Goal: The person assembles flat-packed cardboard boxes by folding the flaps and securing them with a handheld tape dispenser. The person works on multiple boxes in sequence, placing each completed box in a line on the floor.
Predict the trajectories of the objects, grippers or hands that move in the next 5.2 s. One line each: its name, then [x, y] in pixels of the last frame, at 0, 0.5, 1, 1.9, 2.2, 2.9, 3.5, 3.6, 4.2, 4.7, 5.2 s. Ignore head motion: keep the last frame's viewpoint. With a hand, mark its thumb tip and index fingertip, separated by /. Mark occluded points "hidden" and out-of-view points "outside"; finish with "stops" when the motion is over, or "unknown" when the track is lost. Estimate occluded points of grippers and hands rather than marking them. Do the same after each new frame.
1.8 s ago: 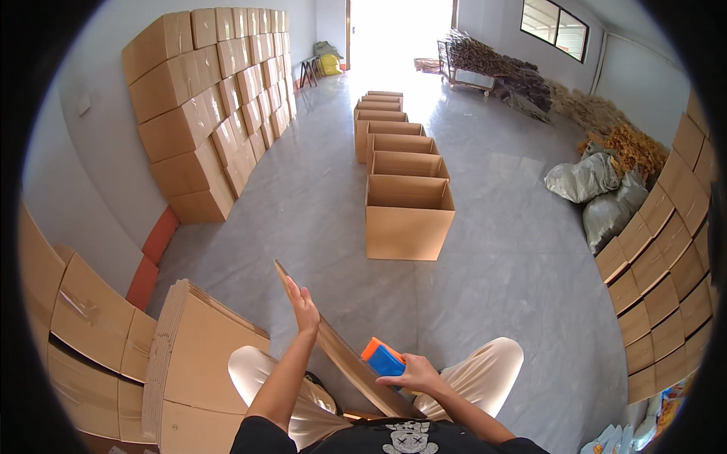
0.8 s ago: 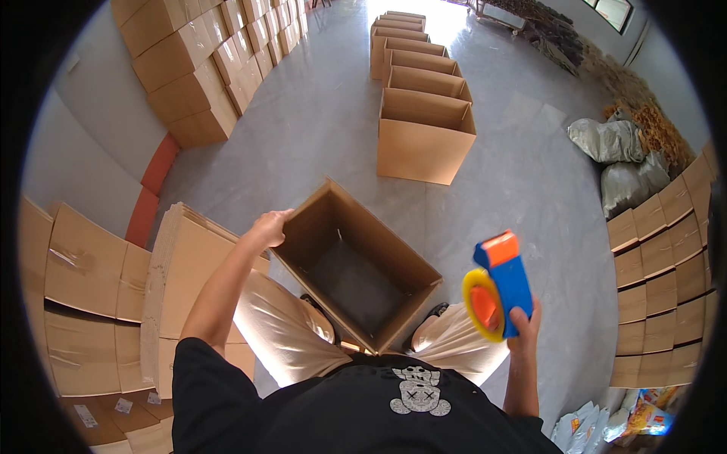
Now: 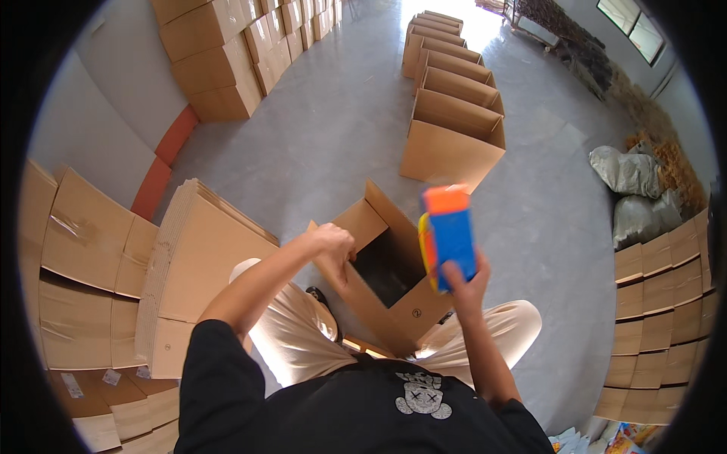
blue and orange tape dispenser: [448, 237] [407, 284] [384, 235] [370, 257] [392, 285] [395, 289] [413, 311] [394, 290] [417, 325] [405, 322] [525, 242]
brown cardboard box: [381, 272] [373, 281] [370, 288] [376, 281] [376, 281] [379, 281] [360, 258] [346, 231] [344, 231] [347, 241] [431, 182]
left hand: [341, 286]/[348, 258] [339, 226]/[334, 210] [342, 230]/[346, 220] [348, 218]/[347, 222] [329, 219]/[327, 222] [344, 227]/[342, 237] [352, 226]/[339, 200] [355, 229]/[341, 201] [344, 213]/[311, 174] [340, 222]/[304, 186] [365, 203]/[331, 170]
right hand: [444, 261]/[452, 250] [405, 299]/[412, 288] [394, 249]/[391, 242] [379, 268]/[381, 266] [401, 295]/[401, 293] [408, 305]/[408, 299] [421, 324]/[424, 318] [401, 306]/[405, 300] [410, 325]/[419, 333] [404, 306]/[404, 317] [510, 252]/[510, 255]

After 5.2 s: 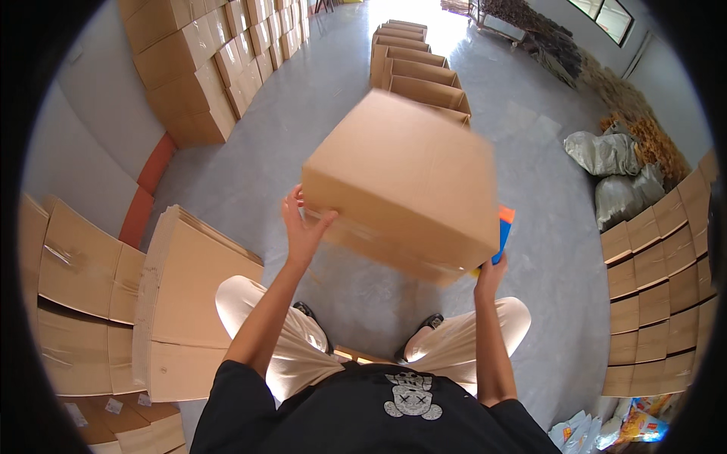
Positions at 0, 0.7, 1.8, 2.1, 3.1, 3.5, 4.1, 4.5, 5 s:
blue and orange tape dispenser: [501, 235] [457, 257] [442, 275] [400, 298] [485, 296] [379, 301] [449, 200] [365, 290] [346, 238]
brown cardboard box: [400, 187] [424, 186] stops
brown cardboard box: hidden [197, 296] [345, 278] [357, 282] [356, 280] [360, 284] [370, 276] [356, 287] [360, 300]
left hand: [336, 214]/[301, 187] [184, 303]/[159, 287] [355, 289]/[357, 287] [373, 291]/[367, 289] [283, 240]/[310, 207] [306, 292]/[320, 250] [338, 283]/[338, 243] [315, 241]/[312, 231] [320, 243]/[322, 233]
right hand: [486, 247]/[488, 250] [453, 256]/[452, 257] [434, 292]/[441, 286] [392, 323]/[414, 303] [481, 311]/[484, 302] [380, 328]/[391, 311] [449, 213]/[448, 212] [365, 310]/[375, 299] [355, 247]/[354, 249]

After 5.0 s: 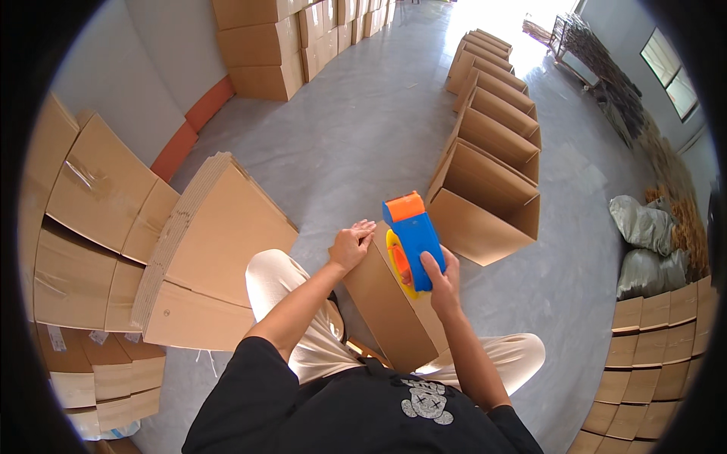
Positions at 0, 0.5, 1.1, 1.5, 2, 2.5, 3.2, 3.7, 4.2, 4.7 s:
blue and orange tape dispenser: [412, 243] [401, 270] [397, 267] [413, 301] [413, 299] [447, 361] [437, 343] [396, 308] [443, 332] [578, 312]
brown cardboard box: [392, 301] [398, 292] [398, 292] [398, 292] [395, 287] [402, 289] [377, 231] [373, 228] [393, 279] [506, 255]
left hand: [370, 234]/[374, 225] [375, 221]/[375, 232] [380, 230]/[386, 235] [356, 208]/[357, 209] [362, 239]/[355, 242] [373, 225]/[366, 238] [376, 227]/[368, 195] [371, 210]/[346, 169] [369, 223]/[344, 207] [355, 212]/[368, 200]
right hand: [421, 256]/[415, 256] [413, 280]/[408, 278] [406, 278]/[404, 276] [420, 313]/[418, 309] [420, 313]/[418, 308] [454, 372]/[451, 368] [439, 354]/[442, 348] [388, 302]/[399, 314] [447, 320]/[439, 325] [561, 329]/[560, 324]

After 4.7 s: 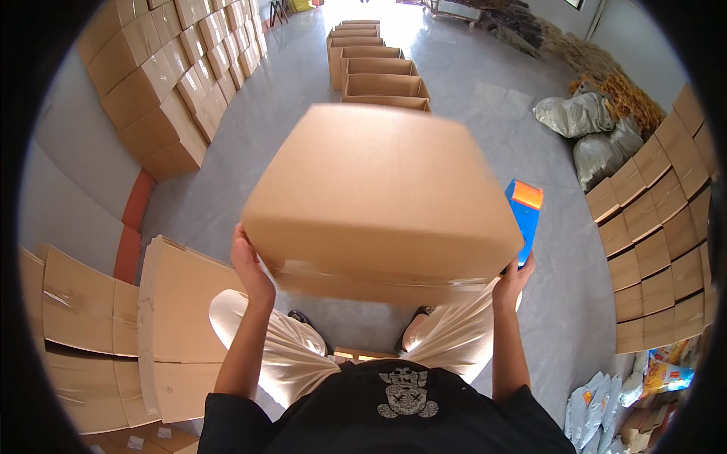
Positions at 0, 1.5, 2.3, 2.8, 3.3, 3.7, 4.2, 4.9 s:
blue and orange tape dispenser: [521, 221] [479, 226] [462, 227] [459, 227] [465, 228] [386, 276] [389, 279] [415, 293]
brown cardboard box: [383, 204] [391, 147] [387, 142] stops
brown cardboard box: hidden [198, 317] [198, 317] [204, 330] [252, 249] [337, 276] [330, 282] [363, 290]
left hand: [245, 234]/[259, 220] [366, 146]/[368, 148] [182, 332]/[152, 323] [186, 326]/[181, 328] [226, 248]/[226, 245] [347, 276]/[344, 276] [269, 250]/[259, 230] [308, 275]/[321, 243]
right hand: [510, 245]/[511, 241] [479, 227]/[477, 230] [470, 219]/[464, 225] [463, 219]/[460, 225] [480, 226]/[470, 227] [383, 303]/[403, 280] [384, 303]/[407, 286] [423, 321]/[429, 295]

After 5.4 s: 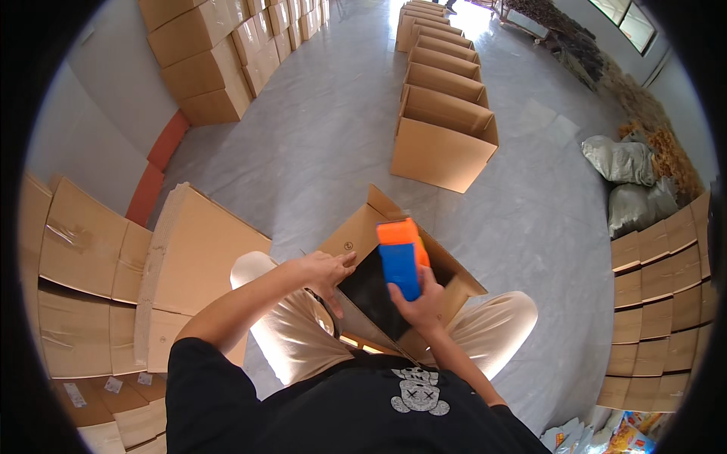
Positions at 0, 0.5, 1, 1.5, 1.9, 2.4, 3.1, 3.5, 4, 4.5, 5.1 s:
blue and orange tape dispenser: [403, 259] [480, 190] [425, 264] [387, 253] [392, 261] [411, 285] [409, 285] [457, 332] [388, 264] [436, 330] [422, 300]
brown cardboard box: [392, 278] [405, 264] [387, 284] [393, 286] [385, 282] [385, 282] [387, 280] [394, 283] [341, 228] [341, 232] [354, 236]
left hand: [339, 315]/[351, 268] [379, 276]/[380, 239] [353, 229]/[354, 221] [357, 233]/[358, 220] [364, 227]/[367, 238] [329, 206]/[325, 212] [353, 229]/[349, 247] [353, 229]/[350, 233] [336, 209]/[324, 187] [315, 200]/[297, 175] [325, 209]/[303, 181]
right hand: [390, 285]/[409, 276] [492, 211]/[493, 198] [435, 273]/[435, 268] [398, 260]/[399, 258] [404, 269]/[402, 267] [421, 297]/[421, 295] [421, 297]/[419, 294] [465, 339]/[464, 341] [396, 273]/[401, 269] [428, 326]/[439, 338] [430, 283]/[420, 294]

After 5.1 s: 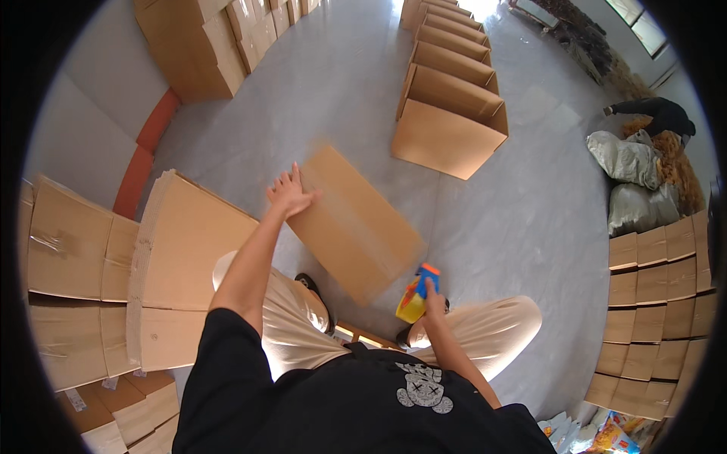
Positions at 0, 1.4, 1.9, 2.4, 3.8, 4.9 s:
blue and orange tape dispenser: [419, 293] [484, 253] [477, 258] [474, 265] [402, 279] [408, 270]
brown cardboard box: [350, 224] [450, 172] stops
brown cardboard box: hidden [192, 268] [192, 273] [202, 240] [329, 266] [357, 266]
left hand: [320, 195]/[296, 164] [201, 293]/[172, 278] [176, 280]/[154, 269] [165, 245]/[157, 246] [263, 216]/[264, 190] [294, 295]/[307, 243]
right hand: [428, 276]/[418, 286] [486, 248]/[480, 249] [480, 253]/[474, 254] [484, 264]/[473, 261] [386, 309]/[411, 283] [395, 305]/[418, 284]

